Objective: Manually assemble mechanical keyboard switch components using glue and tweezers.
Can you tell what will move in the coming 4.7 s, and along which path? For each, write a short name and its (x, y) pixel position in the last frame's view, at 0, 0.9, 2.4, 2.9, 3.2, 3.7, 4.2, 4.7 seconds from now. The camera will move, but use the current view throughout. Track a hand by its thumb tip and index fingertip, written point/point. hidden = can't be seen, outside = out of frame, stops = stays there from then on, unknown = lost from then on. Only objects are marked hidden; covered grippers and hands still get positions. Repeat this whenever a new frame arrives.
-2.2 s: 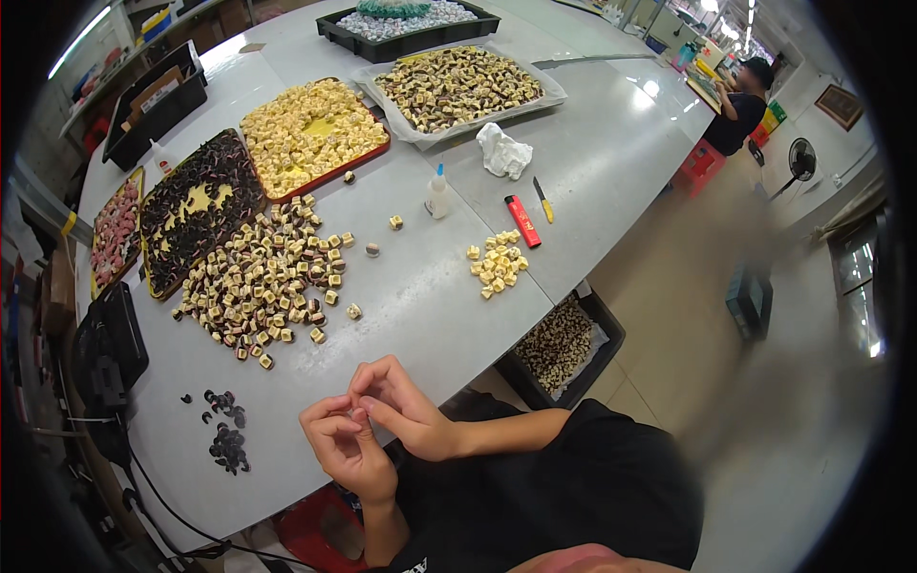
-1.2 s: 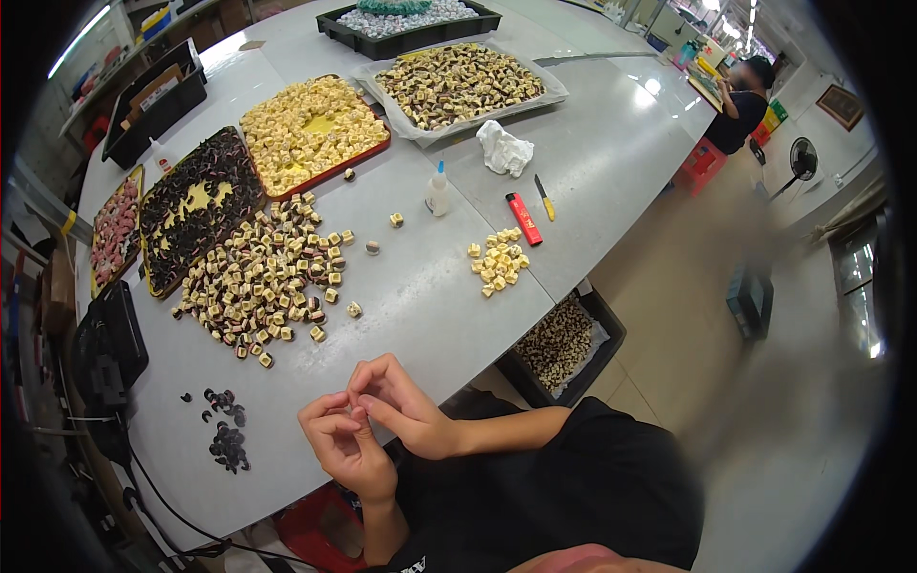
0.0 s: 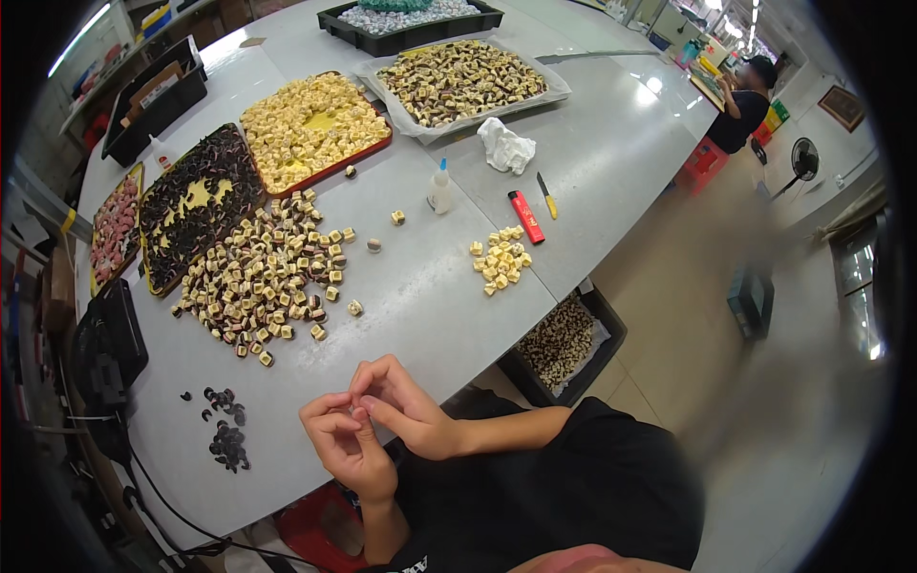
left hand: (362, 410)/(357, 421) (384, 397)/(376, 417) (376, 404)/(362, 404) stops
right hand: (367, 406)/(359, 391) (383, 383)/(367, 369) (393, 380)/(367, 371) (388, 382)/(368, 369) (387, 386)/(368, 371) (382, 387)/(368, 371) stops

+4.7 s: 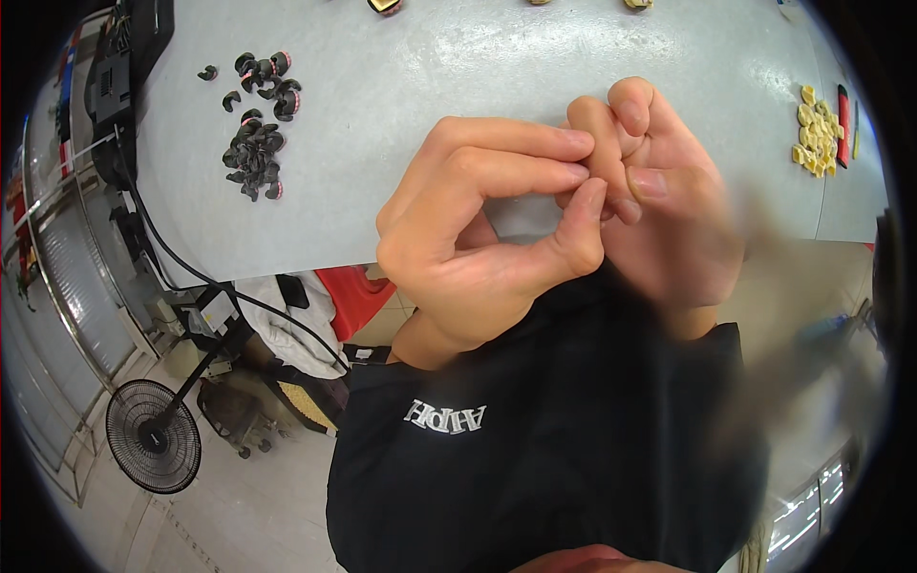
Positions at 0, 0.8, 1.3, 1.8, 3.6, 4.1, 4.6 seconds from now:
left hand: (583, 183)/(562, 172) (547, 188)/(558, 183) (543, 175)/(541, 176) (549, 167)/(531, 173) (577, 209)/(573, 199) (590, 221)/(589, 214) (591, 198)/(596, 197)
right hand: (651, 175)/(624, 109) (637, 194)/(656, 135) (623, 202)/(647, 138) (622, 199)/(643, 132) (683, 161)/(616, 81) (656, 173)/(632, 108) (676, 166)/(639, 96)

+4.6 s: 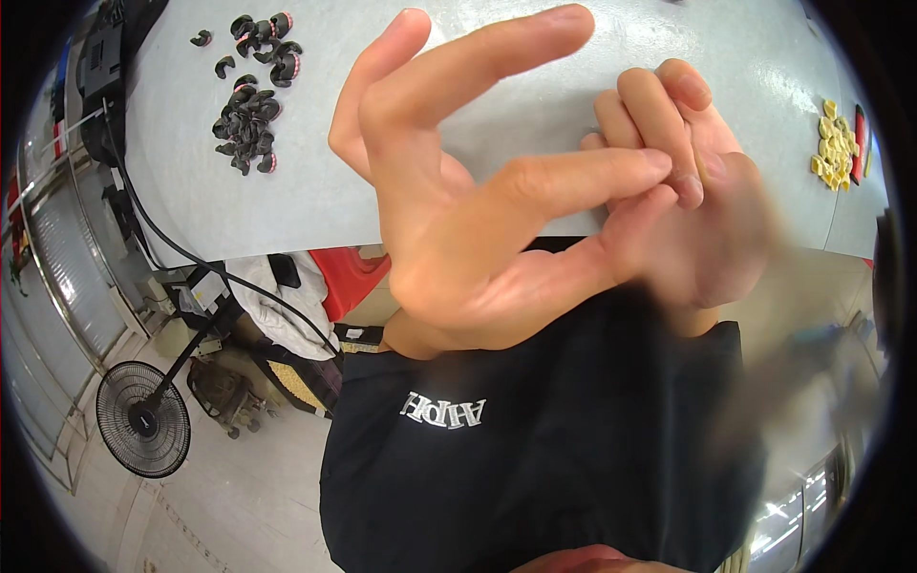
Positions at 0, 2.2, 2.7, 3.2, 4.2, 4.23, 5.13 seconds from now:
right hand: (720, 166)/(682, 87) (661, 192)/(696, 137) (668, 195)/(697, 132) (663, 189)/(700, 137) (845, 203)/(857, 190) unknown

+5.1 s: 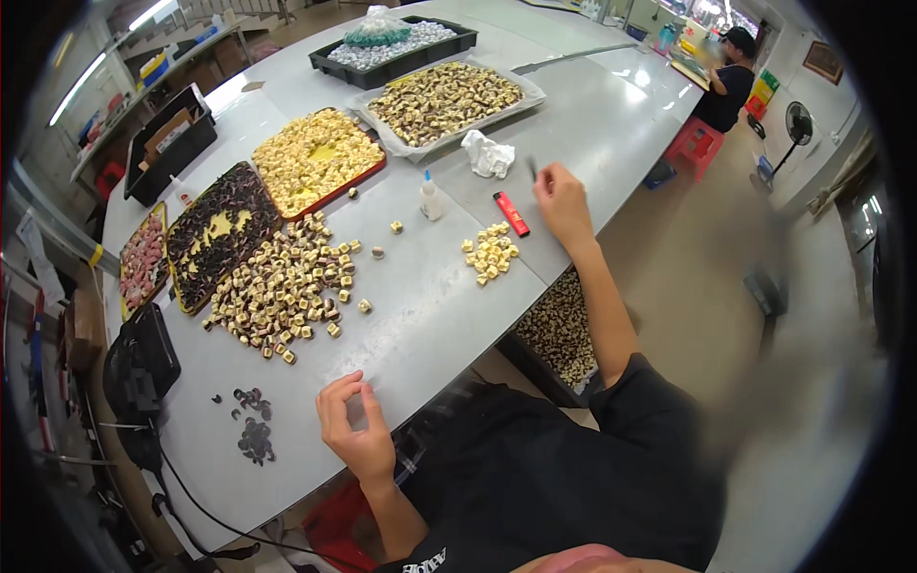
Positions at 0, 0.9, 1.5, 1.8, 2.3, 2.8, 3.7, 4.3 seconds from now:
small yellow-handled knife: (534, 175) (536, 223) (538, 220) (539, 215) (527, 207) (531, 208) (538, 211) (538, 211)
glue bottle with blue nozzle: (431, 199) (431, 199) (431, 199) (431, 199) (431, 199) (435, 190) (445, 178) (443, 176)
left hand: (362, 389)/(360, 387) (390, 374)/(387, 369) unknown
right hand: (533, 184)/(538, 183) (540, 207)/(540, 200) (545, 221)/(546, 213) (547, 222)/(549, 216) (528, 196)/(534, 190) (438, 191)/(441, 174) (441, 184)/(441, 171) (436, 188)/(432, 168)

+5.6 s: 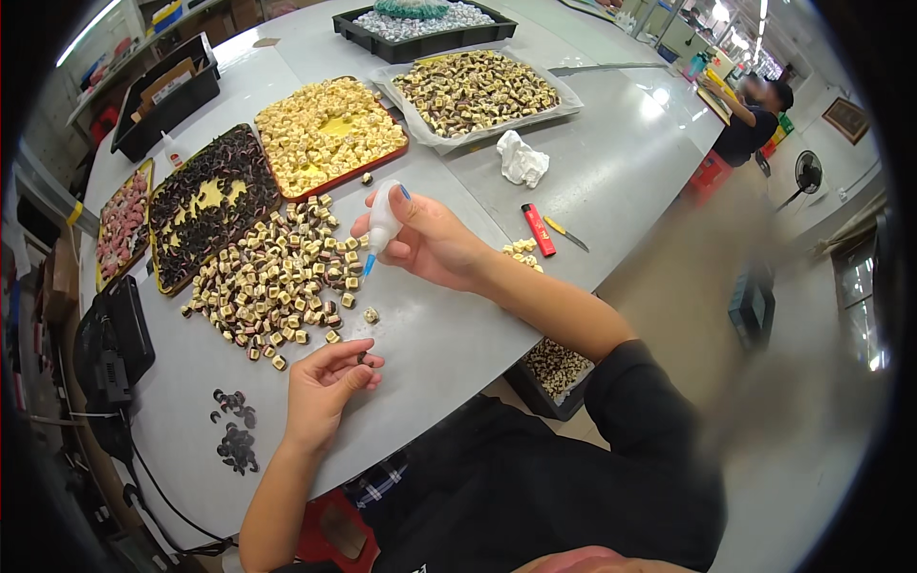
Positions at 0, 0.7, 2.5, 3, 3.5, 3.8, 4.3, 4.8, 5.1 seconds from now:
small black C-shaped plastic piece: (361, 358) (358, 354) (352, 358) (350, 356) (351, 356) (351, 356) (361, 365) (371, 375) (371, 375)
left hand: (369, 369)/(368, 343) (362, 361)/(361, 342) (358, 369)/(353, 347) (358, 370)/(352, 347) (357, 368)/(353, 348) (358, 369)/(352, 349) (360, 373)/(349, 354) stops

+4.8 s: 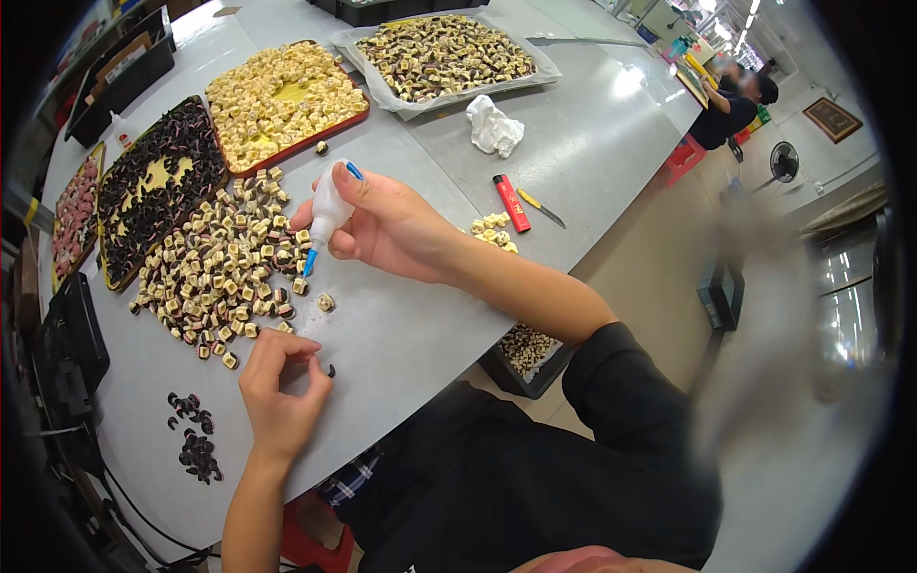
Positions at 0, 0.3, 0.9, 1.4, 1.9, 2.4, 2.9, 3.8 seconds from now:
left hand: (311, 364)/(309, 352) (310, 367)/(308, 354) (300, 377)/(304, 360) (294, 379)/(304, 364) (309, 359)/(305, 344) (310, 361)/(305, 344) (303, 366)/(303, 348) (304, 370)/(306, 355)

